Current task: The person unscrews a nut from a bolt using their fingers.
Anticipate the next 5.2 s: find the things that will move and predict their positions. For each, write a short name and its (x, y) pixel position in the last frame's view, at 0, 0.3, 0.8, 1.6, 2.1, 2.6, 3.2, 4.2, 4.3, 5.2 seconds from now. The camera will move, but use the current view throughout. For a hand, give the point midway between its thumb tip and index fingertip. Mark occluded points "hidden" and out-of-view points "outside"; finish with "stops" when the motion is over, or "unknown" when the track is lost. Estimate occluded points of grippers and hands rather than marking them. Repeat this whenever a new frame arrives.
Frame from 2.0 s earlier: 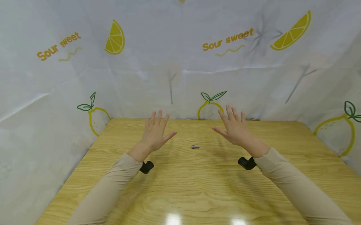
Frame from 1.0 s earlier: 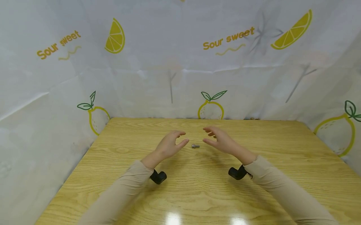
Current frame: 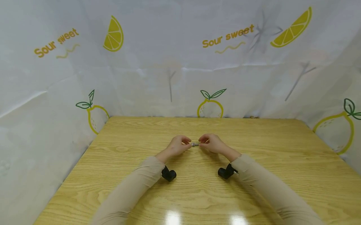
silver metal bolt: (195, 145) (195, 145) (194, 145) (193, 142) (193, 137) stops
small silver hex nut: (193, 145) (193, 145) (194, 145) (192, 142) (192, 137) stops
left hand: (196, 144) (197, 145) (196, 146) (196, 142) (195, 137) (194, 136) (195, 139) stops
right hand: (203, 144) (203, 145) (201, 146) (201, 142) (200, 139) (200, 137) (199, 140) stops

